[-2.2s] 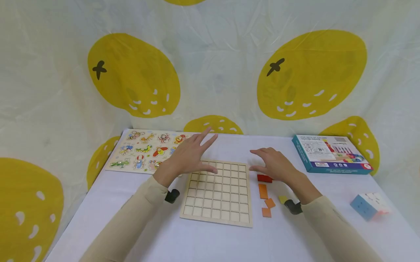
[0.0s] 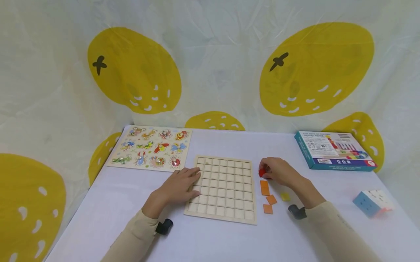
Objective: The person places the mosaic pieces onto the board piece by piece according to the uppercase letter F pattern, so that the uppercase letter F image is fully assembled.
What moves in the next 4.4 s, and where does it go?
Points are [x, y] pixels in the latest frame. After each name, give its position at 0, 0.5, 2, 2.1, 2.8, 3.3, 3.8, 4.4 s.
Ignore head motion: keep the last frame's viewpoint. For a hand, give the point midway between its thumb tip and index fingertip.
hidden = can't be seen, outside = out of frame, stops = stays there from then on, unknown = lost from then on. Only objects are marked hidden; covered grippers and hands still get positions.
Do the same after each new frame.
red square tile: [262, 172] [260, 167] [220, 167] stops
right hand: [266, 175] [264, 170] [224, 169] [223, 169] [221, 171] [222, 172] [223, 172] [242, 164]

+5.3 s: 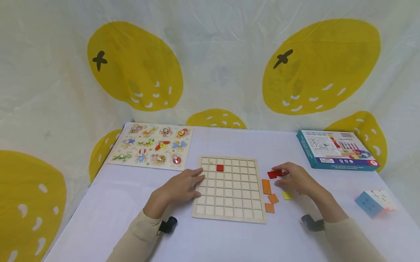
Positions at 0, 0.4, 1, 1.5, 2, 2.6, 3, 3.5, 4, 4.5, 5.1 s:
red square tile: [272, 175] [272, 175] [273, 172] [264, 168] [262, 168] [262, 165] [255, 160] [236, 165] [227, 168] stops
right hand: [278, 179] [277, 179] [278, 175] [271, 167] [266, 169] [266, 167] [258, 162] [240, 166] [232, 169] stops

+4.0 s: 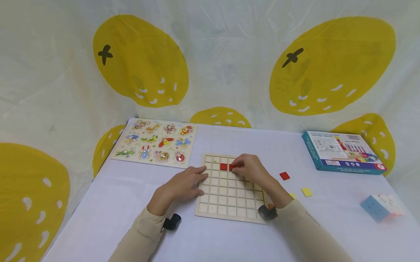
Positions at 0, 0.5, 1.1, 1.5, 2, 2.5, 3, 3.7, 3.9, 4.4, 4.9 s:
red square tile: [285, 175] [285, 175] [285, 175] [285, 175] [285, 175] [285, 176] [283, 174] [279, 168] [276, 166] [255, 167] [242, 169]
right hand: [236, 169] [237, 171] [237, 171] [242, 171] [280, 171] [290, 179] [288, 179] [282, 170] [279, 168] [259, 168] [246, 170]

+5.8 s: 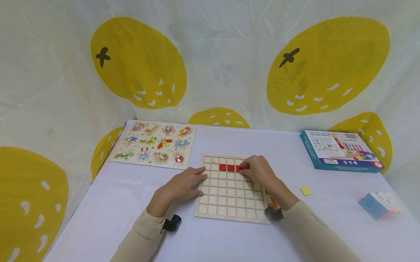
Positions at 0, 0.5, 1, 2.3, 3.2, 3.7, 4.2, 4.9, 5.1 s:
orange square tile: hidden hidden hidden [269, 182] [268, 178] [256, 171] [238, 173] [225, 175] [225, 175]
right hand: [244, 171] [243, 171] [243, 172] [273, 186] [272, 179] [260, 172] [242, 175] [230, 179] [231, 179]

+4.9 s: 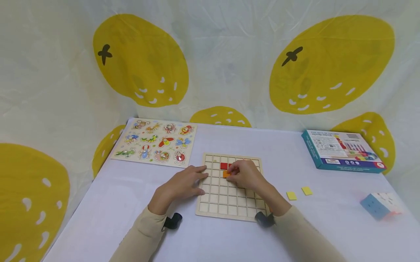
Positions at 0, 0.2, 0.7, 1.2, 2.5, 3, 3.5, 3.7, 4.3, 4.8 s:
orange square tile: [271, 191] [271, 191] [271, 191] [271, 191] [271, 191] [271, 191] [271, 190] [272, 189] [266, 185] [240, 182]
right hand: [231, 178] [232, 179] [230, 178] [229, 178] [275, 190] [274, 196] [275, 194] [274, 193] [269, 187] [244, 185]

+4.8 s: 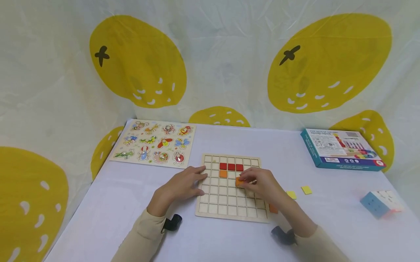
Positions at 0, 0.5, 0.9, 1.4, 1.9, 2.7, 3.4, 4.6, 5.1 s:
orange square tile: [240, 182] [226, 183] stops
right hand: [244, 185] [231, 186] [229, 187] [228, 187] [228, 186] [228, 186] [230, 186] [283, 199] [284, 203]

